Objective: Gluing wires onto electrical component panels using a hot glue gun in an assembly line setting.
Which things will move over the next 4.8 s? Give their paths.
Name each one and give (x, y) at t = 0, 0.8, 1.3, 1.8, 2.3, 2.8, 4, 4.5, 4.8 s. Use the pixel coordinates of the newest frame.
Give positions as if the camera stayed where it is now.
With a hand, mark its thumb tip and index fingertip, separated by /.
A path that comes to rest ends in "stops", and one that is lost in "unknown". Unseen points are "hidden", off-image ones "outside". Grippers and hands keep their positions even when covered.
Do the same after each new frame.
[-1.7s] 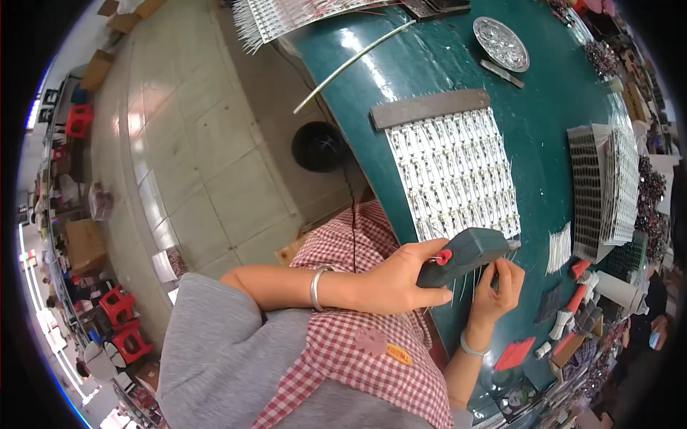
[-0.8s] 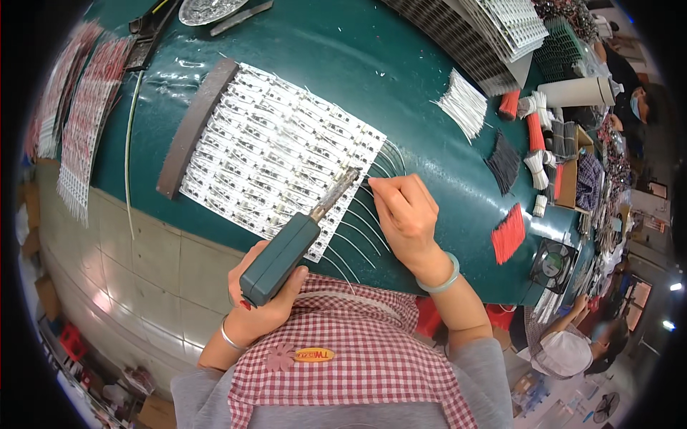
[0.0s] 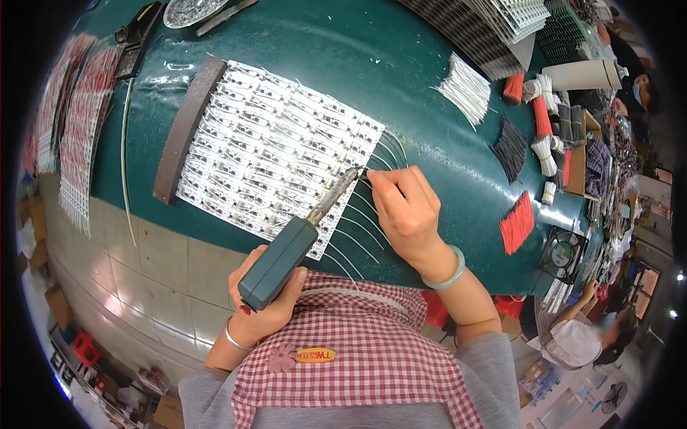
dark green soldering gun: (288, 251) (279, 259) (284, 260) (275, 258) (271, 263) (276, 268) (278, 270) (269, 272) (266, 271)
small bunch of black wires: (370, 175) (363, 190) (364, 188) (363, 187) (361, 193) (356, 199) stops
left hand: (300, 275)/(294, 258) (291, 281)/(285, 266) (292, 280)/(286, 264) (287, 277)/(281, 260) (283, 285)/(275, 264) (283, 290)/(274, 271) (285, 290)/(278, 272) (281, 294)/(273, 274) (280, 295)/(271, 274)
right hand: (378, 186)/(375, 173) (373, 197)/(369, 185) (373, 199)/(368, 183) (372, 200)/(367, 183) (375, 206)/(370, 188) (367, 211)/(361, 197) stops

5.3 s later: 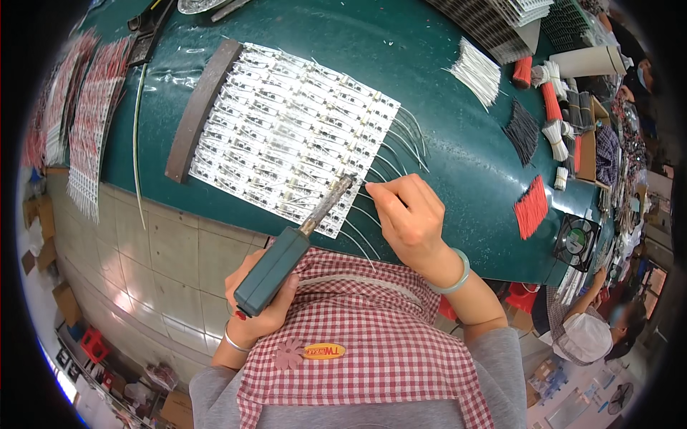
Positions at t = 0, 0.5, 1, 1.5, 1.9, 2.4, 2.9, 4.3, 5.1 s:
dark green soldering gun: (281, 260) (287, 263) (277, 266) (278, 272) (282, 274) (272, 278) (277, 283) (263, 278) (269, 284)
small bunch of black wires: (367, 188) (366, 188) (366, 188) (361, 200) (361, 199) (362, 202) (357, 209) hidden hidden
left hand: (291, 283)/(284, 263) (294, 281)/(288, 263) (289, 287)/(283, 268) (288, 289)/(281, 268) (289, 290)/(283, 273) (284, 297)/(276, 279) (287, 298)/(279, 282) (279, 297)/(271, 284) (283, 306)/(274, 289)
right hand: (381, 197)/(374, 186) (381, 199)/(372, 188) (380, 197)/(373, 188) (375, 209)/(368, 200) (374, 208)/(368, 200) (374, 209)/(369, 202) (367, 217)/(363, 211) (390, 168)/(395, 167) (356, 223)/(359, 221)

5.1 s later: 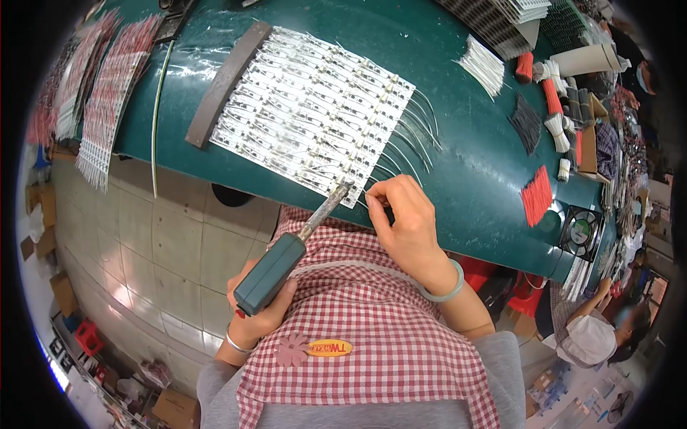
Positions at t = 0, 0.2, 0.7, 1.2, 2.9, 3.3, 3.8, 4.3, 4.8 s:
dark green soldering gun: (279, 263) (285, 265) (284, 266) (263, 260) (258, 254) (258, 246) (257, 238) (250, 241) (266, 263)
single black wire: hidden hidden hidden hidden hidden hidden hidden (509, 113) (375, 206)
left hand: (291, 287)/(283, 269) (294, 288)/(287, 270) (294, 287)/(288, 269) (284, 280)/(274, 269) (278, 275)/(270, 253) (278, 269)/(273, 253) (271, 263)/(259, 240) (269, 267)/(256, 244) (281, 285)/(271, 266)
right hand: (372, 199)/(375, 196) (371, 197)/(375, 195) (371, 198)/(375, 197) (366, 196)/(372, 195) (447, 154)/(450, 155) (504, 121)/(509, 122) (503, 118)/(509, 118) (504, 115)/(507, 114) (365, 208)/(370, 206)

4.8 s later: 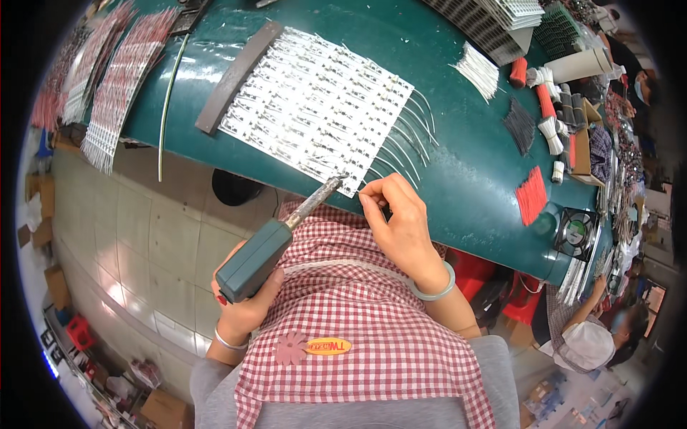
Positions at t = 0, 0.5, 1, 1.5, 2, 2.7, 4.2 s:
dark green soldering gun: (265, 251) (278, 257) (266, 260) (256, 234) (269, 196) (279, 177) (309, 128)
small bunch of red wires: hidden hidden hidden hidden (522, 204) (525, 207) (415, 100)
left hand: (278, 273)/(270, 253) (284, 279)/(278, 262) (278, 280)/(274, 263) (278, 256)/(267, 232) (285, 222)/(272, 188) (294, 203)/(284, 170) (321, 165)/(312, 133)
right hand: (365, 199)/(369, 197) (366, 197)/(370, 197) (365, 197)/(369, 197) (389, 196)/(394, 193) (520, 205)/(526, 201) (528, 204)/(531, 205) (426, 111)/(422, 97)

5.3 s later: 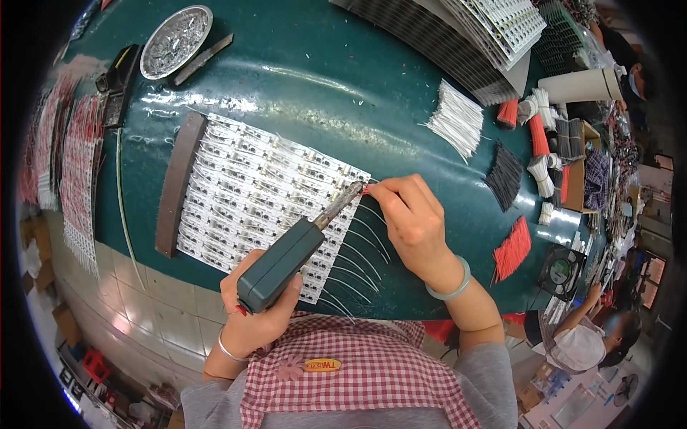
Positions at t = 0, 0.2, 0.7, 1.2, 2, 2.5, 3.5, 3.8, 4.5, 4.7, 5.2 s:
dark green soldering gun: (290, 255) (287, 259) (275, 267) (280, 270) (273, 274) (273, 280) (272, 282) (267, 286) (273, 289) (273, 290) (261, 295)
small bunch of red wires: (368, 190) (368, 191) (368, 201) (364, 203) (361, 201) (358, 214) (358, 211) (359, 216) (353, 224) stops
left hand: (296, 279)/(292, 264) (295, 280)/(289, 267) (287, 289)/(278, 266) (288, 292)/(282, 274) (284, 296)/(277, 277) (285, 301)/(277, 281) (284, 302)/(276, 287) (279, 305)/(269, 286) (281, 308)/(275, 294) (281, 308)/(275, 295) (275, 312)/(265, 296)
right hand: (385, 201)/(378, 188) (385, 201)/(378, 188) (383, 212)/(379, 196) (377, 215)/(374, 199) (377, 216)/(374, 199) (374, 226)/(368, 213) (372, 224)/(368, 211) (373, 226)/(370, 214) (370, 236)/(363, 223) (368, 236)/(362, 222) (368, 242)/(364, 228)

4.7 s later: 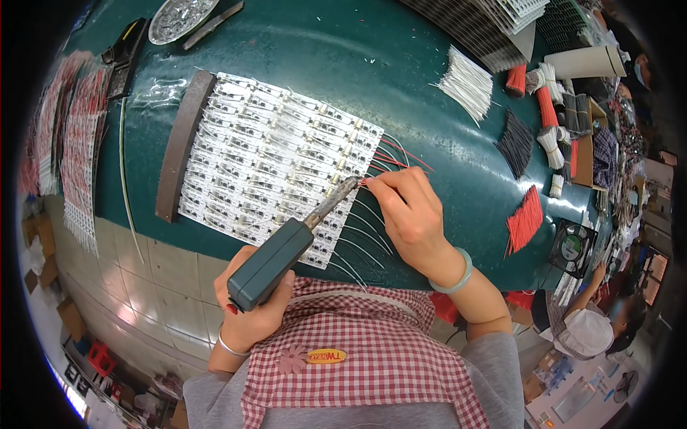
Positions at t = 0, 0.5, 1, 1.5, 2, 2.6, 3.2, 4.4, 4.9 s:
dark green soldering gun: (280, 255) (267, 262) (273, 266) (276, 264) (264, 269) (268, 275) (265, 278) (267, 283) (260, 288)
small bunch of red wires: (365, 183) (366, 188) (360, 193) (359, 193) (357, 192) (356, 206) (356, 205) (358, 219) (364, 221)
left hand: (288, 275)/(282, 260) (281, 281)/(271, 263) (281, 284)/(274, 266) (283, 282)/(279, 268) (278, 287)/(268, 270) (278, 294)/(270, 277) (277, 297)/(269, 280) (275, 303)/(269, 290) (273, 306)/(264, 289)
right hand: (381, 198)/(375, 180) (381, 202)/(377, 185) (377, 208)/(370, 194) (375, 209)/(369, 193) (376, 209)/(370, 194) (373, 219)/(366, 209) (374, 219)/(365, 207) (370, 230)/(367, 221) (377, 234)/(373, 225)

